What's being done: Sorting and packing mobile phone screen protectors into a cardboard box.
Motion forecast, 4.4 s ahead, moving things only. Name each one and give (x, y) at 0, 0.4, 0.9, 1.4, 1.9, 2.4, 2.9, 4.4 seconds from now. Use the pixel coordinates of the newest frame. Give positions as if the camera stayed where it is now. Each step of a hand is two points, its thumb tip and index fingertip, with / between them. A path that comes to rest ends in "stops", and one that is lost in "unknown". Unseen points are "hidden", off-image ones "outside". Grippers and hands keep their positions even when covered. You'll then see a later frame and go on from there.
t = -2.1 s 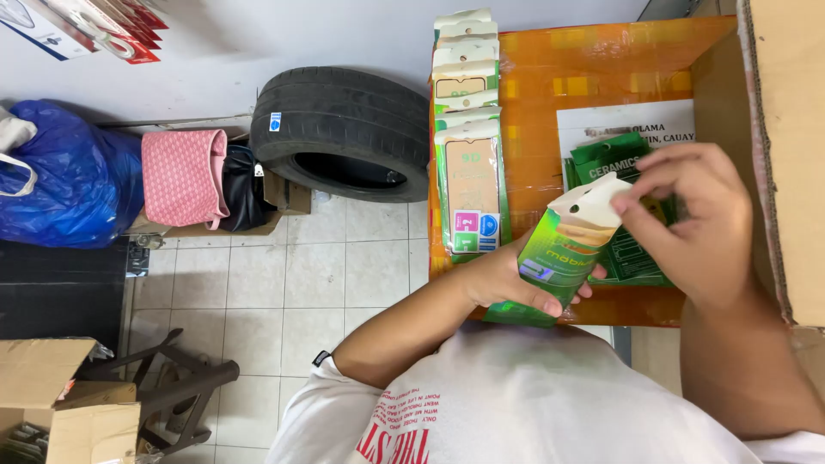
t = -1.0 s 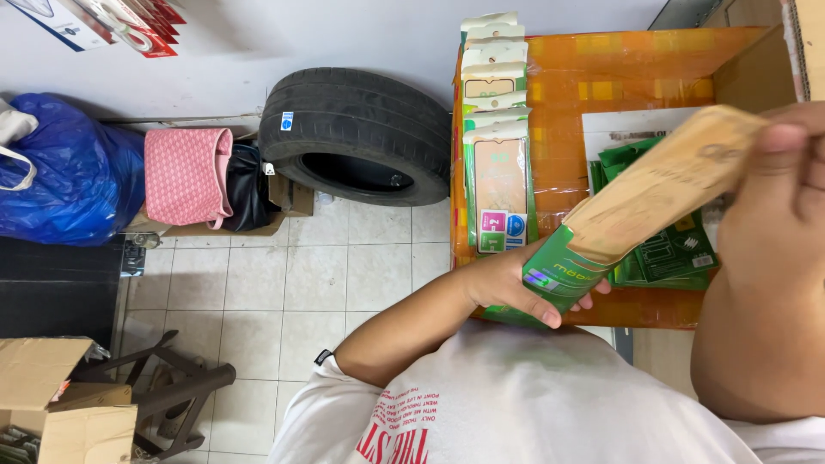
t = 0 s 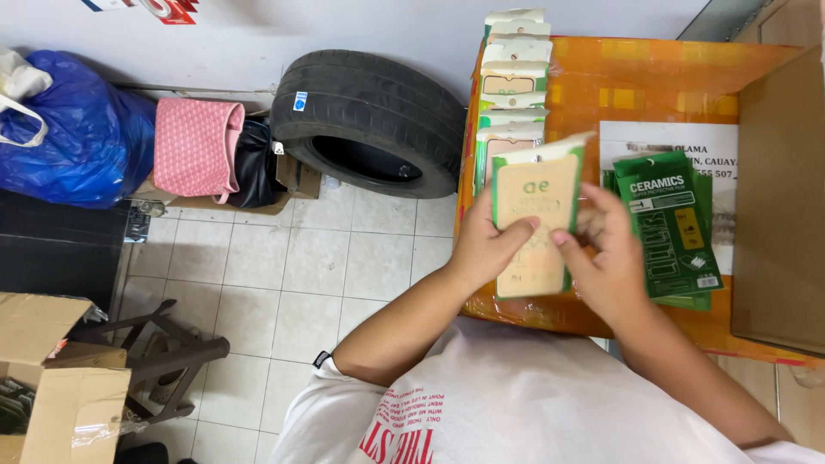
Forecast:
green Mobius sleeve: (536, 217) (506, 200) (502, 202) (511, 143) stops
tan 9D screen protector: (534, 227) (505, 208) (500, 211) (504, 203) stops
green Ceramics sleeve: (668, 224) (668, 224) (668, 224) (663, 203) (658, 210) (632, 227) (615, 259) (546, 293)
left hand: (535, 219)/(526, 180) (507, 201)/(459, 140) (495, 201)/(448, 145) (609, 305)/(642, 231) (637, 296)/(669, 223) (635, 242)/(582, 147) (560, 199)/(638, 194) (540, 292)/(608, 245)
right hand: (555, 233)/(591, 184) (519, 225)/(546, 178) (522, 222)/(542, 188) (629, 240)/(672, 190) (642, 260)/(677, 194) (648, 294)/(631, 219) (655, 236)/(673, 189) (642, 188)/(648, 198)

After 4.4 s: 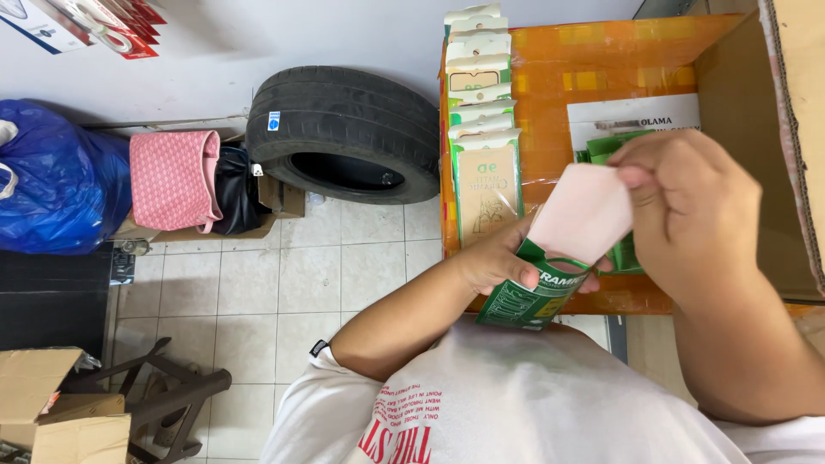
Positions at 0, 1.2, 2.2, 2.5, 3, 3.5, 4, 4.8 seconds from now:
green Ceramics sleeve: (539, 281) (522, 209) (489, 188) (489, 188) (489, 188) (489, 188) (478, 188) (473, 215)
pale pink screen protector: (583, 217) (521, 218) (498, 190) (498, 190) (498, 190) (498, 190) (476, 194) (469, 223)
green Matte Ceramic sleeve: (616, 161) (616, 161) (616, 161) (623, 183) (645, 164) (576, 209) (568, 196) (578, 257)
left hand: (534, 281)/(596, 226) (513, 189)/(511, 157) (527, 180)/(479, 112) (618, 201)/(599, 165) (615, 189)/(594, 141) (563, 220)/(595, 188) (608, 253)/(551, 144) (421, 189)/(415, 165)
right hand: (620, 166)/(627, 175) (542, 206)/(571, 163) (585, 198)/(620, 142) (595, 233)/(651, 163) (609, 220)/(661, 146) (579, 223)/(584, 213) (597, 225)/(626, 152) (574, 198)/(549, 183)

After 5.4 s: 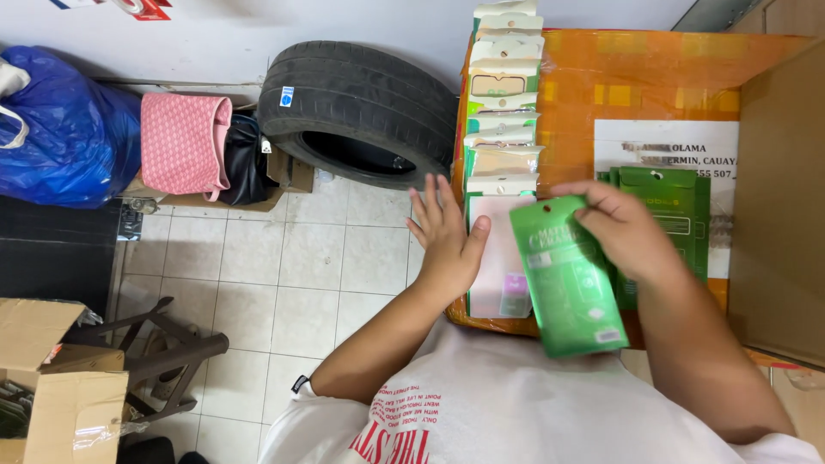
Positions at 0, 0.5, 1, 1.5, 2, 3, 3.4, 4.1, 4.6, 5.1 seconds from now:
green Ceramics sleeve: (500, 245) (490, 224) (490, 224) (490, 224) (490, 224) (490, 224) hidden hidden hidden hidden
pale pink screen protector: (499, 255) (492, 231) (492, 231) (492, 231) (492, 231) (492, 231) hidden hidden hidden hidden
green Matte Ceramic sleeve: (567, 276) (565, 249) (583, 267) (591, 272) (578, 271) (532, 256) (501, 250) (491, 232) (488, 209) (487, 180)
tan screen protector with blue sticker: hidden hidden hidden (608, 265) (605, 247) (525, 271) (499, 263) (491, 242) (490, 214) (487, 185)
left hand: (489, 220)/(442, 180) (537, 249)/(603, 232) (568, 306)/(609, 253) (568, 344)/(610, 240) (561, 345)/(603, 243) (537, 278)/(555, 245) (504, 256)/(480, 201) (505, 245)/(453, 184) (504, 210)/(449, 156) (501, 184)/(448, 125)
right hand: (574, 218)/(551, 198) (615, 210)/(614, 166) (659, 215)/(646, 182) (635, 271)/(619, 243) (630, 255)/(627, 242) (558, 220)/(561, 215) (523, 262)/(550, 220) (506, 240)/(527, 192) (507, 209)/(518, 187) (506, 180)/(516, 154)

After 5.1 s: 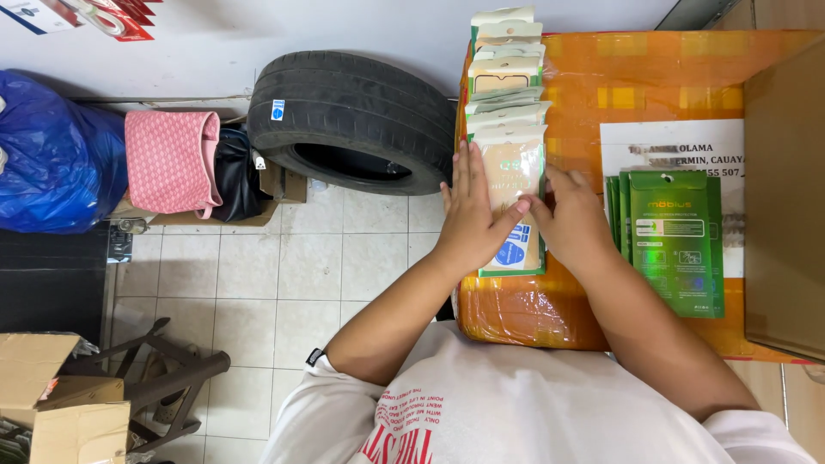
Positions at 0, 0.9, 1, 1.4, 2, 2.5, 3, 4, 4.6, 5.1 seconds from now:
green Matte Ceramic sleeve: (511, 201) (529, 220) stops
tan screen protector with blue sticker: (511, 206) (528, 224) stops
green Mobius sleeve: (672, 242) (672, 242) (670, 239) (703, 237) (625, 320) (652, 374) (623, 420) (625, 393) (613, 349) (601, 314)
left hand: (527, 206)/(468, 146) (630, 292)/(625, 215) (665, 317)/(667, 239) (678, 307)/(667, 235) (614, 353)/(657, 284) (617, 432)/(664, 368) (587, 449)/(627, 379) (585, 426)/(618, 383) (587, 400)/(626, 343) (563, 340)/(619, 276)
right hand: (530, 200)/(539, 174) (636, 252)/(702, 194) (630, 267)/(706, 202) (657, 272)/(748, 197) (655, 302)/(708, 253) (728, 306)/(744, 305) (655, 426)/(654, 401) (644, 388)/(633, 364) (640, 343)/(651, 327) (717, 241)/(729, 247)

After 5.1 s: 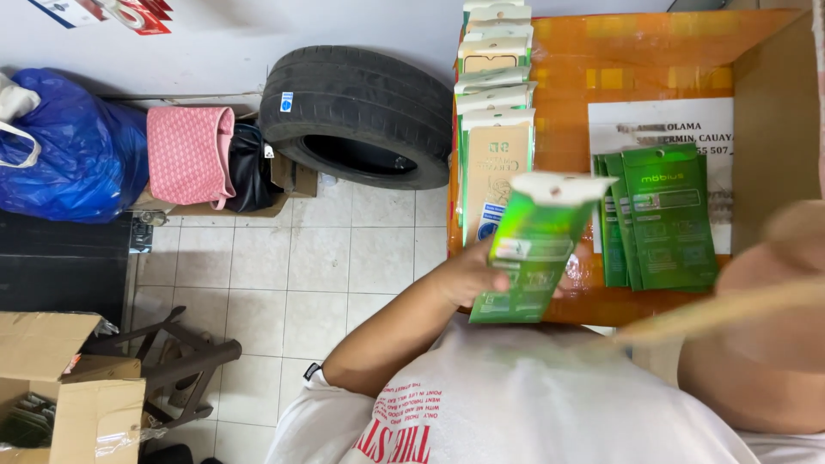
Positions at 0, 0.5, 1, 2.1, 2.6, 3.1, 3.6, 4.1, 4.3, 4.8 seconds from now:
green Mobius sleeve: (535, 251) (573, 131) (568, 58) (574, 72) stops
black-edged screen protector with blue sticker: (715, 309) (578, 126) (570, 56) (572, 66) stops
green Mobius sleeve: (669, 217) (669, 217) hidden (655, 227) (599, 262) (614, 279) (613, 293) (593, 293) (590, 303) (581, 293)
thin-edged tan 9D screen protector: hidden hidden hidden hidden hidden (631, 262) (622, 292) (606, 292) (608, 298) (729, 301)
left hand: (521, 295)/(579, 239) (576, 163)/(567, 119) (613, 129)/(575, 106) (604, 189)/(599, 166) (590, 273)/(626, 246) (595, 323)/(631, 284) (592, 355)/(628, 298) (581, 359)/(615, 306) (582, 370)/(624, 306) (551, 329)/(610, 289)
right hand: (646, 187)/(658, 193) (585, 161)/(620, 95) (582, 69)/(603, 24) (684, 205)/(686, 195) (640, 229)/(678, 174) (669, 238)/(692, 215) (640, 294)/(624, 265) (610, 293)/(610, 274) (615, 303)/(602, 290) (749, 248)/(731, 246)

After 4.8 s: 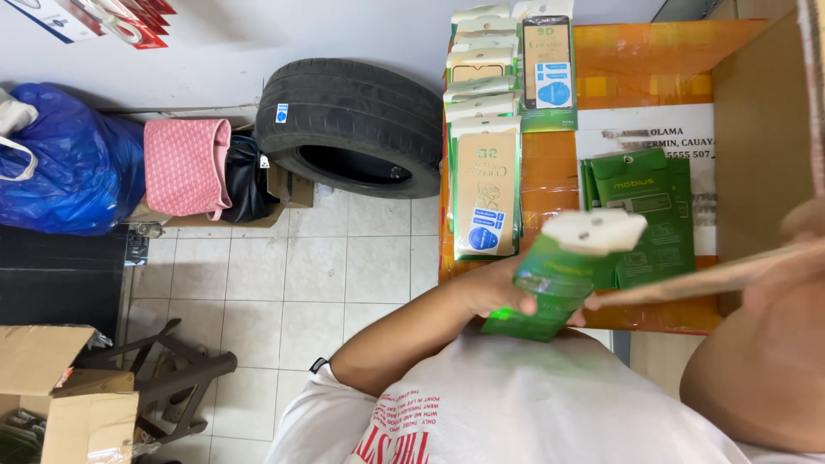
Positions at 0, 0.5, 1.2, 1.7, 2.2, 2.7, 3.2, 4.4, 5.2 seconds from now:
green Mobius sleeve: (563, 277) (579, 258) (592, 43) (552, 60) (558, 65) stops
thin-edged tan 9D screen protector: (703, 277) (589, 255) (591, 31) (548, 63) (556, 64) stops
green Mobius sleeve: (641, 217) (641, 217) (641, 217) (641, 217) (641, 217) (667, 199) (663, 207) (637, 252) (604, 266)
tan screen protector: hidden hidden hidden hidden hidden hidden hidden (617, 269) (674, 231)
left hand: (536, 315)/(595, 275) (586, 283)/(614, 249) (602, 150)/(551, 98) (594, 114)/(558, 90) (598, 140)/(587, 126) (608, 180)/(604, 169) (598, 190)/(595, 173) (590, 317)/(630, 267) (587, 316)/(625, 269)
right hand: (725, 229)/(708, 228) (624, 200)/(624, 195) (615, 47)/(623, 24) (573, 63)/(587, 54) (616, 152)/(652, 111) (638, 220)/(689, 164) (658, 218)/(686, 173) (658, 251)/(657, 208) (726, 197)/(725, 207)

